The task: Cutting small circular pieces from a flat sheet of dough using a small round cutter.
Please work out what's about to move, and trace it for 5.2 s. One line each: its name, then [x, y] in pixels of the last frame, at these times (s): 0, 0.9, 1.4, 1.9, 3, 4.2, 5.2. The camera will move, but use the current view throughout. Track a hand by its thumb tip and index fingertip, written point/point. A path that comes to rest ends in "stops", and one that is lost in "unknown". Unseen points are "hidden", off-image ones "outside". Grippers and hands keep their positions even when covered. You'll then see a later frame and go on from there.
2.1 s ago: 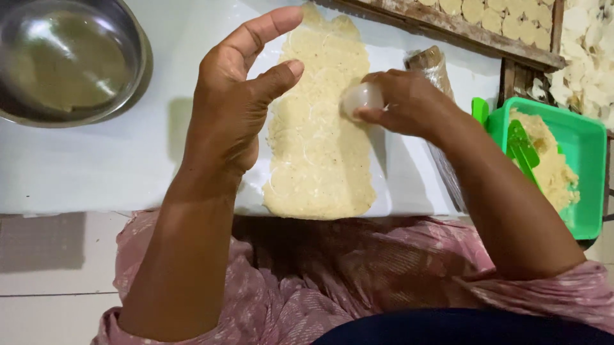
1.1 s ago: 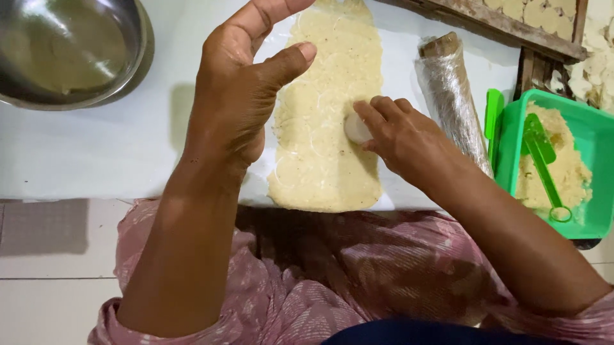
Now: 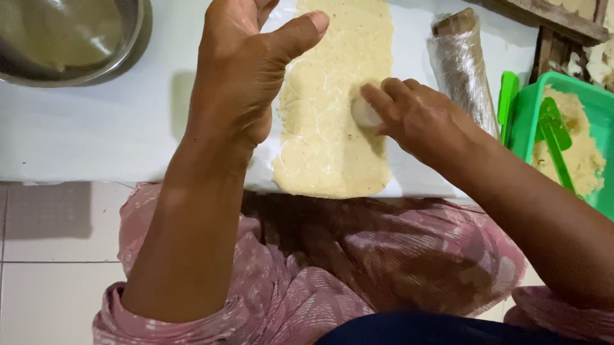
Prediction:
small translucent round cutter: [366, 110] [367, 107] [361, 112] [318, 165] [320, 164] [320, 165] [357, 151]
left hand: [317, 30]/outside [317, 29]/outside [312, 25]/outside [311, 28]/outside [312, 30]/outside [316, 29]/outside [317, 11]/outside
right hand: [420, 95]/[379, 98] [373, 129]/[380, 88] [397, 122]/[360, 91] [341, 184]/[326, 140] [328, 185]/[336, 136] [343, 183]/[320, 146] [367, 172]/[360, 129]

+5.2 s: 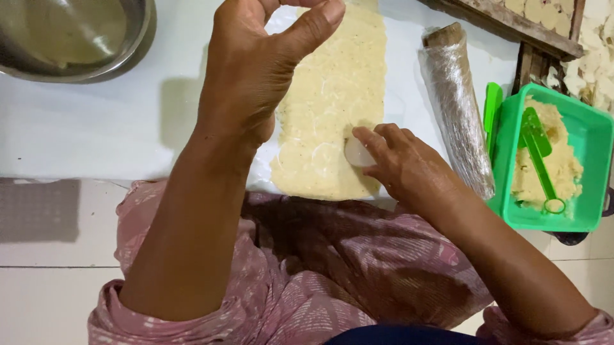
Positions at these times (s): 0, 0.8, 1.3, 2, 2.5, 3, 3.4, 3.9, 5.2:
small translucent round cutter: [360, 150] [358, 147] [356, 148] [438, 127] [414, 158] [416, 149] [421, 160] stops
large crumpled dough scrap: hidden hidden hidden hidden hidden hidden hidden outside [434, 16]
left hand: [334, 14]/[324, 2] [345, 26]/outside [348, 36]/outside [353, 29]/[337, 24] [359, 33]/outside [355, 24]/outside outside outside outside
right hand: [366, 173]/[360, 131] [354, 167]/[373, 134] [376, 162]/[359, 122] [436, 144]/[437, 123] [414, 183]/[410, 135] [422, 172]/[414, 129] [449, 117]/[438, 108] outside [459, 15]/[456, 11]

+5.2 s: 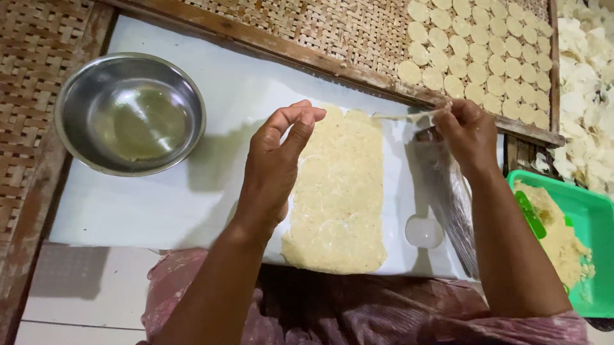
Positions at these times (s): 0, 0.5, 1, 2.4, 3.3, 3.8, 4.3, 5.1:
large crumpled dough scrap: [418, 116] [384, 119] [392, 119] [409, 158] [443, 165] stops
thin dough scrap: hidden hidden hidden hidden hidden [308, 117] [310, 112] [304, 135]
left hand: [309, 120]/[322, 117] [320, 127]/[323, 122] [327, 133]/[326, 123] [298, 128]/[315, 102] [314, 120]/[313, 95] [305, 121]/[307, 116] [304, 114]/[305, 110] [287, 132]/[289, 136]
right hand: [439, 113]/[437, 110] [393, 119]/[393, 111] [399, 124]/[399, 111] [416, 157]/[417, 147] [451, 176]/[453, 146] [450, 174]/[452, 150] [452, 174]/[451, 151] [455, 176]/[455, 153]

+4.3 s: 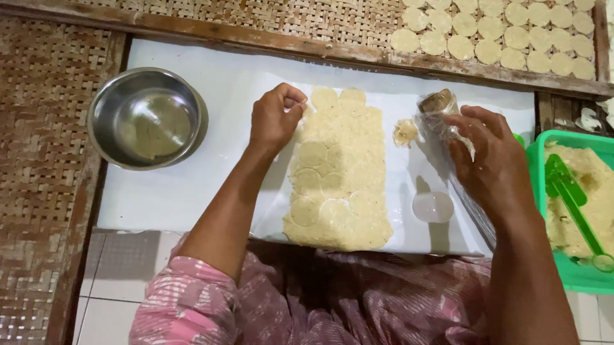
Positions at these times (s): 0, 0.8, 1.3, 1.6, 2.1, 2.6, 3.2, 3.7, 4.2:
thin dough scrap: [306, 107] [302, 128] [299, 140] [306, 141] [284, 151] [292, 152] [301, 154] [279, 136] [266, 141]
left hand: [301, 110]/[302, 106] [289, 128]/[290, 131] [289, 135]/[291, 135] [309, 138]/[296, 130] [276, 149]/[284, 148] [282, 146]/[285, 150] [302, 161]/[302, 151] [276, 147]/[284, 135] [254, 142]/[255, 141]

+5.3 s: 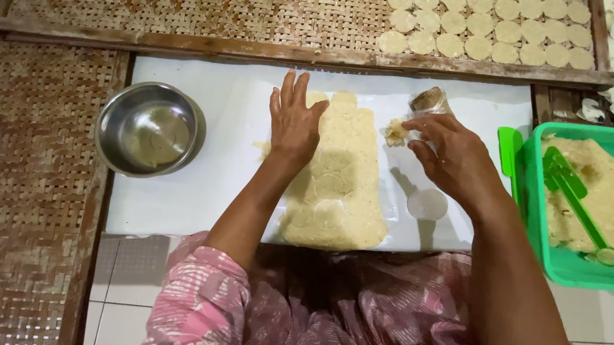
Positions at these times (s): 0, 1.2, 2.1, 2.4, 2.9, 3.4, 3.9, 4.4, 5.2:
small dough scrap: hidden hidden hidden hidden hidden [330, 117] hidden hidden [308, 106]
left hand: [315, 116]/[324, 108] [329, 118]/[333, 119] [332, 126]/[346, 116] [320, 127]/[335, 116] [323, 124]/[343, 113] [333, 116]/[323, 110] [322, 115]/[315, 105] [318, 124]/[318, 121] [309, 109]/[310, 104]

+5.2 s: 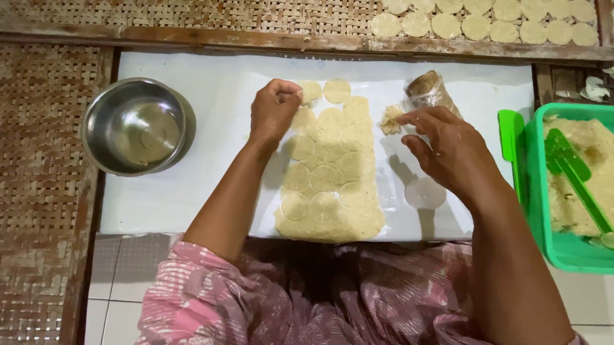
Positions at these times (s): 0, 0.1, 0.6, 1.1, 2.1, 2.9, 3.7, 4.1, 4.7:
small dough scrap: [298, 96] [308, 99] [280, 89] [256, 115] [265, 118] stops
left hand: [298, 99]/[299, 93] [304, 102]/[306, 97] [274, 90]/[277, 86] [248, 115]/[253, 113] [231, 104]/[246, 87] [236, 126]/[245, 112] [241, 126]/[246, 110] [240, 124]/[244, 109] [245, 127]/[246, 112]
right hand: [410, 139]/[402, 122] [410, 139]/[402, 123] [410, 140]/[403, 121] [415, 141]/[408, 121] [360, 130]/[336, 116] [317, 112]/[299, 112] [319, 113]/[307, 111] [345, 99]/[343, 98] [354, 88]/[357, 92]

